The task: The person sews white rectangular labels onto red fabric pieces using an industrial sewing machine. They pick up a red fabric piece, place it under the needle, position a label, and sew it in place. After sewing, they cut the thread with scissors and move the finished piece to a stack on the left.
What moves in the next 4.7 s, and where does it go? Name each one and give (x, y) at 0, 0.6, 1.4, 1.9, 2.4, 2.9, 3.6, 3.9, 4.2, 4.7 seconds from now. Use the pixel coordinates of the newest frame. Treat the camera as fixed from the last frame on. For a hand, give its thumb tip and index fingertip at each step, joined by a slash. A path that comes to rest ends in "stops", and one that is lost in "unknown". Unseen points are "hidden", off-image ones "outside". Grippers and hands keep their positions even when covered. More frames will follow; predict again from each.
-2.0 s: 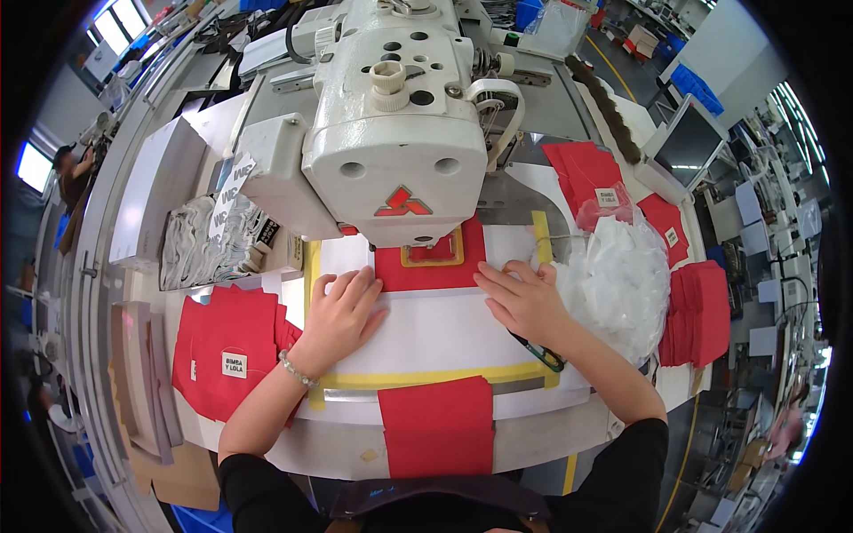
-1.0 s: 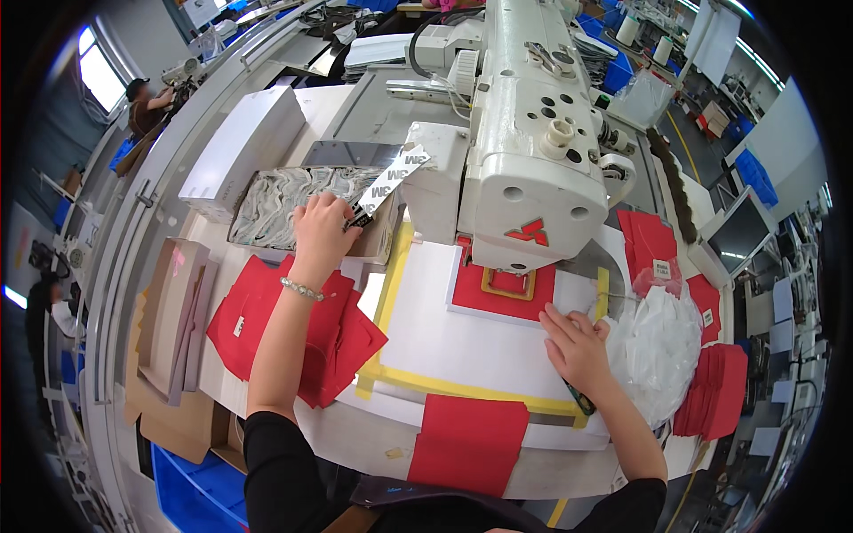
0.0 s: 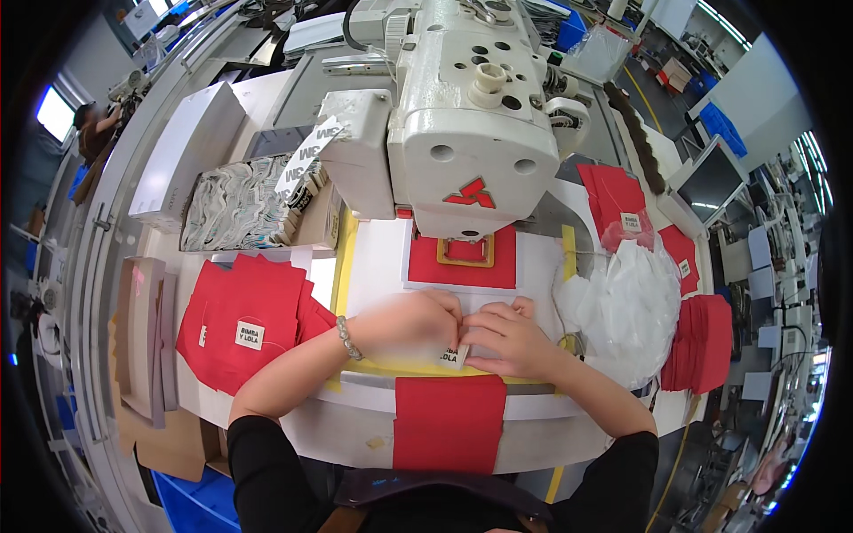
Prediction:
white printed label: hidden hidden (458, 272) (461, 254) (465, 253) (458, 253) (457, 253) (457, 254) (455, 249) hidden
left hand: (443, 340)/(451, 347) (429, 359)/(439, 346) (448, 306)/(457, 275) (449, 306)/(458, 260) (460, 313)/(461, 260) (445, 296)/(430, 234) (445, 296)/(431, 236) (444, 296)/(431, 239) (441, 287)/(430, 236) (438, 277)/(428, 231)
right hand: (471, 364)/(465, 343) (475, 365)/(468, 352) (474, 289)/(469, 279) (476, 266)/(471, 256) (484, 280)/(481, 261) (479, 282)/(465, 258) (480, 281)/(463, 259) (477, 281)/(462, 261) (475, 272)/(461, 255) (477, 266)/(463, 244)

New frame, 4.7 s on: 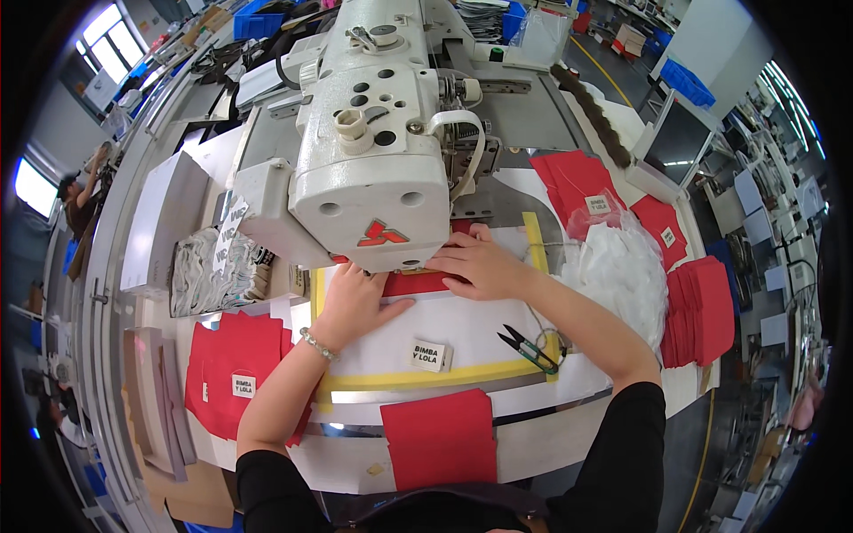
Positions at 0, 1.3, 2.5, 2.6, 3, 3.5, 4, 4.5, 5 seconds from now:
red fabric piece: (414, 278) (401, 291) (407, 293) (408, 293) (406, 279) (408, 280) (420, 283) (418, 280) (404, 309)
white printed label: hidden (407, 277) (401, 279) (405, 279) (411, 277) (417, 275) (424, 272) (426, 270) (408, 319)
left hand: (408, 303)/(391, 260) (384, 303)/(396, 283) (388, 300)/(406, 285) (386, 300)/(405, 284) (385, 284)/(388, 273) (380, 291)/(381, 276) (376, 309)/(382, 288) (397, 311)/(397, 296) (367, 354)/(374, 341)
right hand: (446, 284)/(428, 265) (447, 313)/(431, 291) (444, 313)/(433, 295) (446, 314)/(434, 296) (444, 287)/(438, 271) (440, 285)/(440, 271) (475, 292)/(471, 291) (469, 282)/(470, 277) (465, 345)/(466, 336)

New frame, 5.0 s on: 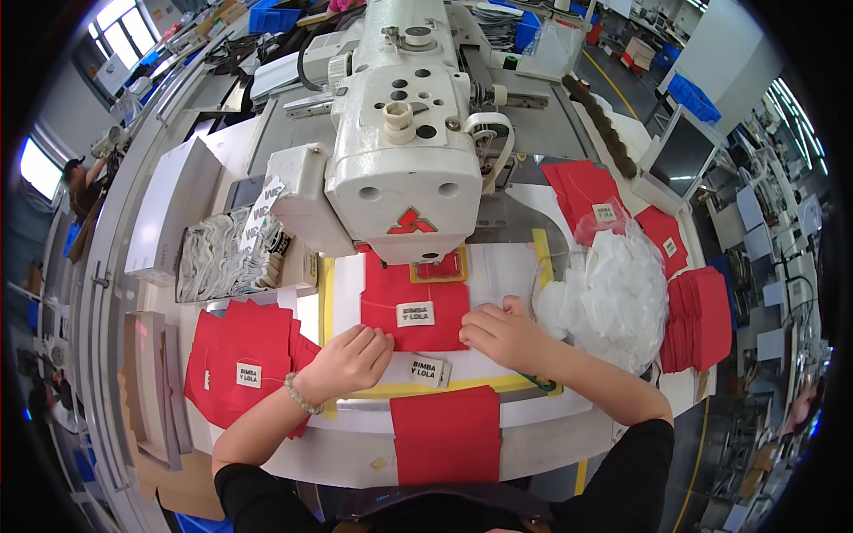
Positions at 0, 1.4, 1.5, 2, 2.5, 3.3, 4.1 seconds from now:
red fabric piece: (414, 304) (334, 324) (336, 326) (275, 345) (258, 354) stops
white printed label: (416, 314) (341, 336) (342, 339) (277, 358) (259, 369) stops
green and black thread snips: (537, 380) (414, 301) (407, 296) (459, 298) (535, 308) (545, 325) (545, 325)
thin white backing sheet: hidden hidden hidden hidden hidden (584, 359) (595, 335)
left hand: (374, 348)/(382, 335) (309, 383)/(316, 365) (310, 385)/(317, 367) (243, 387)/(244, 369) (256, 401)/(245, 380) (437, 395)/(450, 389) (436, 389)/(457, 377)
right hand: (471, 342)/(472, 334) (418, 308)/(404, 282) (415, 301)/(401, 277) (458, 310)/(451, 279) (530, 318)/(533, 286) (577, 358)/(587, 351) (589, 339)/(593, 340)

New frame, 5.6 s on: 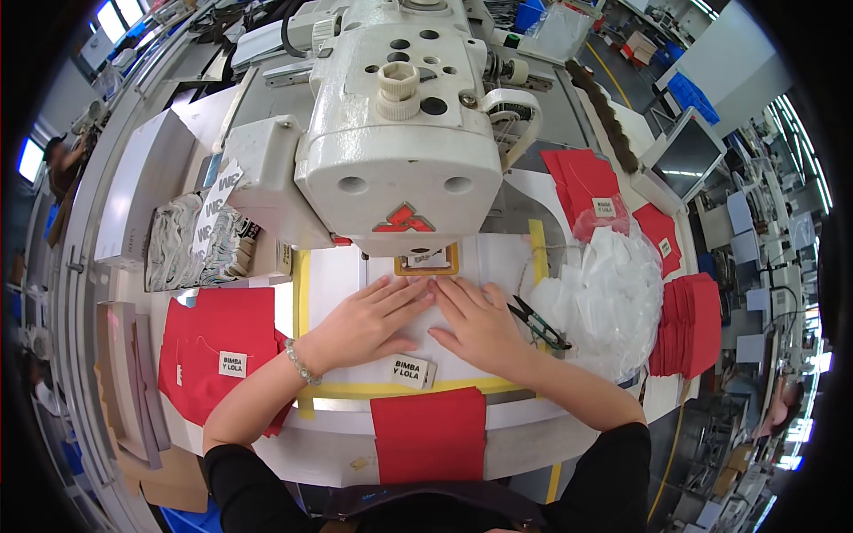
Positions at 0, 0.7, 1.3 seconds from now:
left hand: (411, 348)/(428, 293) (405, 341)/(411, 275) (419, 351)/(421, 289)

